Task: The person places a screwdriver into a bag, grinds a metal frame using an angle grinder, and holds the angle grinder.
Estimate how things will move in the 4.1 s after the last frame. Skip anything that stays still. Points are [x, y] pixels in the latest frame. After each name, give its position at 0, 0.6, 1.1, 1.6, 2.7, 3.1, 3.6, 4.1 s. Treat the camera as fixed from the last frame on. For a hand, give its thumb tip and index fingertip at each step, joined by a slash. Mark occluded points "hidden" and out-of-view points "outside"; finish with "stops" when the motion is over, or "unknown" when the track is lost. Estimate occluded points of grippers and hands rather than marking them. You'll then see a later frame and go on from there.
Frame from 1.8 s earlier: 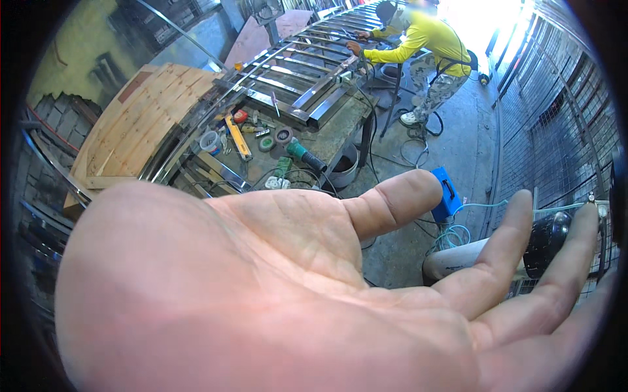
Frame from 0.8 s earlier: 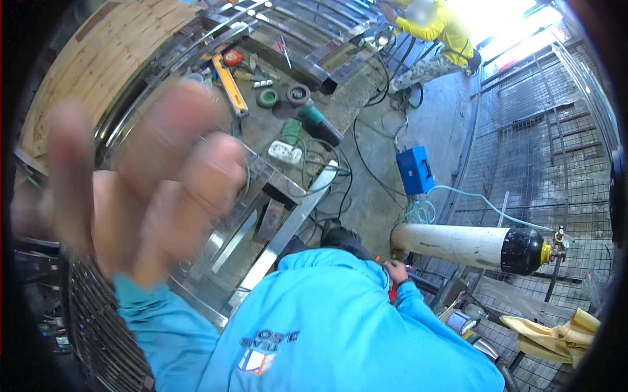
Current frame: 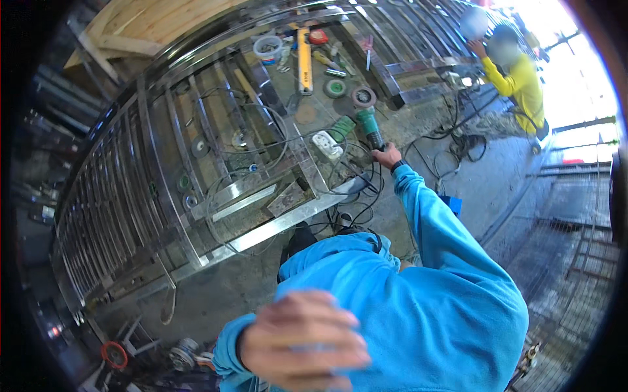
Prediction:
green angle grinder: [369, 121] [366, 121] [370, 121] [369, 117] [384, 172] [402, 201] [397, 165] [507, 222]
left hand: [346, 361]/[351, 343] outside/[417, 382] [397, 343]/[407, 314] [319, 245]/[302, 225] [374, 225]/[372, 201] [364, 215]/[366, 191] [378, 180]/[385, 145] [440, 241]/[444, 218]
right hand: [372, 153]/[386, 145] [367, 155]/[382, 147] [365, 153]/[380, 148] [368, 155]/[380, 143] [362, 237]/[379, 217] [375, 255]/[390, 240] [451, 268]/[454, 261] [447, 246]/[446, 225]

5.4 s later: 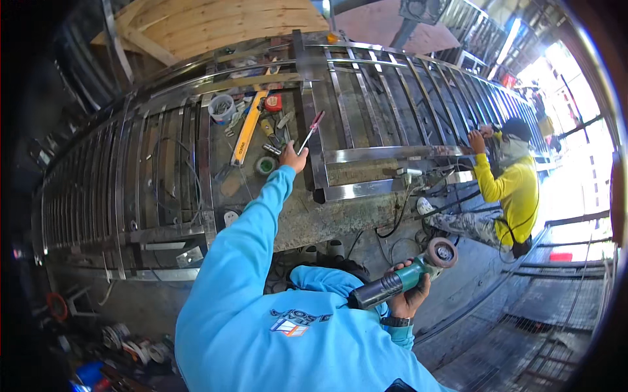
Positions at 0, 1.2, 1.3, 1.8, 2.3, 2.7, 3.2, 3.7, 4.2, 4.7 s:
green angle grinder: [407, 276] [334, 209] [319, 213] [290, 189] [303, 198] [300, 193] [312, 180] [301, 194] [301, 194] hidden
red-handled screwdriver: [311, 131] [263, 249] [257, 269] [260, 331] [260, 345] [248, 342] [229, 344] [212, 364] [191, 371] [110, 340]
left hand: [307, 149]/[292, 142] [286, 283]/[289, 280] [286, 297]/[288, 294] [295, 323]/[299, 318] [282, 332]/[288, 327] [279, 330]/[284, 326] [267, 337]/[268, 332] [250, 368]/[248, 363] [218, 379]/[222, 375] [147, 370]/[148, 370]
right hand: [428, 275]/[414, 260] [334, 194]/[322, 209] [318, 198]/[310, 209] [290, 175]/[282, 187] [299, 215]/[304, 219] [304, 222]/[313, 211] [318, 214]/[330, 195] [227, 317]/[226, 307] [185, 350]/[195, 355] [105, 326]/[113, 330]

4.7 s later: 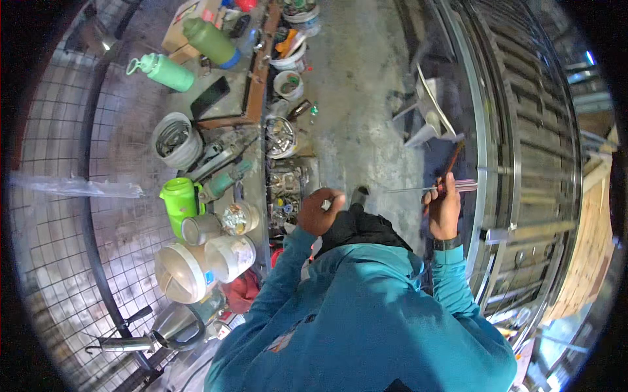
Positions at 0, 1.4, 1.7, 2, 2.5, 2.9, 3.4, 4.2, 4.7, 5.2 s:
red-handled screwdriver: [437, 188] outside outside outside outside outside outside hidden hidden hidden
left hand: [343, 201]/[339, 196] outside outside outside outside outside outside outside outside outside
right hand: [451, 174]/[439, 185] outside outside outside outside outside unknown

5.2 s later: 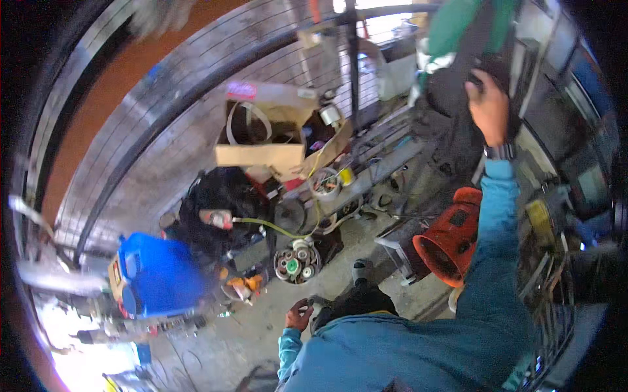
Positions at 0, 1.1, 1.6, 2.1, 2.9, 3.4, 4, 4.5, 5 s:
left hand: [313, 309]/[306, 301] [294, 374]/[300, 373] [245, 381]/[261, 375] outside [191, 388]/[195, 389] outside outside outside outside
right hand: [470, 84]/[474, 72] [288, 290]/[296, 282] [177, 357]/[179, 352] [210, 317]/[209, 312] [133, 352]/[134, 349] [133, 350]/[135, 348] [124, 354]/[126, 352] [136, 381]/[138, 379] outside

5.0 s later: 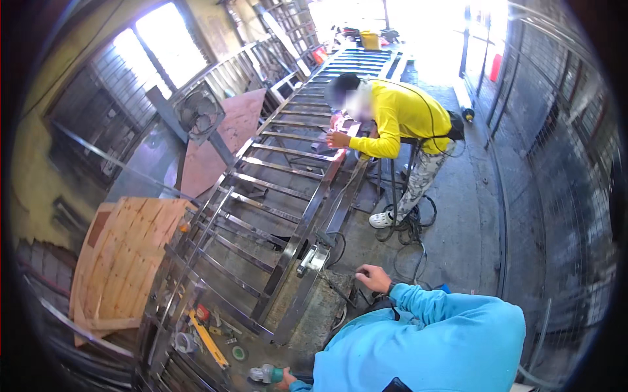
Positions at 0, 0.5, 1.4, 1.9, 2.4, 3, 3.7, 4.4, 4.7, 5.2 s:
green angle grinder: [275, 374] [310, 330] [340, 292] [304, 333] [272, 330] [254, 328] [262, 323] [263, 295] [266, 261] [260, 306]
left hand: [280, 370]/[273, 371] [345, 322]/[322, 326] [377, 307]/[346, 290] [345, 351]/[331, 331] [309, 346]/[297, 331] [293, 340]/[274, 324] [300, 336]/[282, 318] [316, 368]/[311, 368] [317, 389]/[310, 387] [295, 347]/[282, 337]
right hand: [355, 278]/[356, 273] [333, 333]/[311, 307] [352, 246]/[345, 255] [326, 284]/[325, 289] [291, 282]/[294, 287] [269, 287]/[274, 293] [269, 285]/[273, 290] [256, 265]/[256, 273] [255, 237]/[253, 244] [276, 294]/[256, 279]

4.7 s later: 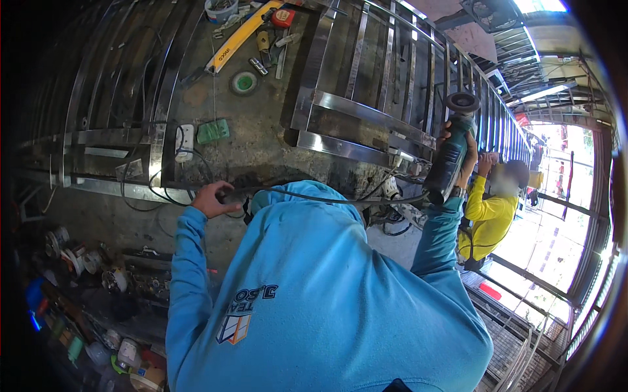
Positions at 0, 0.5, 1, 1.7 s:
green angle grinder: [452, 152] [374, 127] [332, 130] [329, 131]
left hand: [240, 207]/[229, 190] [325, 182]/[325, 155] [352, 171]/[352, 128] [344, 160]/[361, 125]
right hand: [468, 134]/[450, 120] [370, 130]/[384, 101] [335, 140]/[342, 107] [330, 143]/[338, 114]

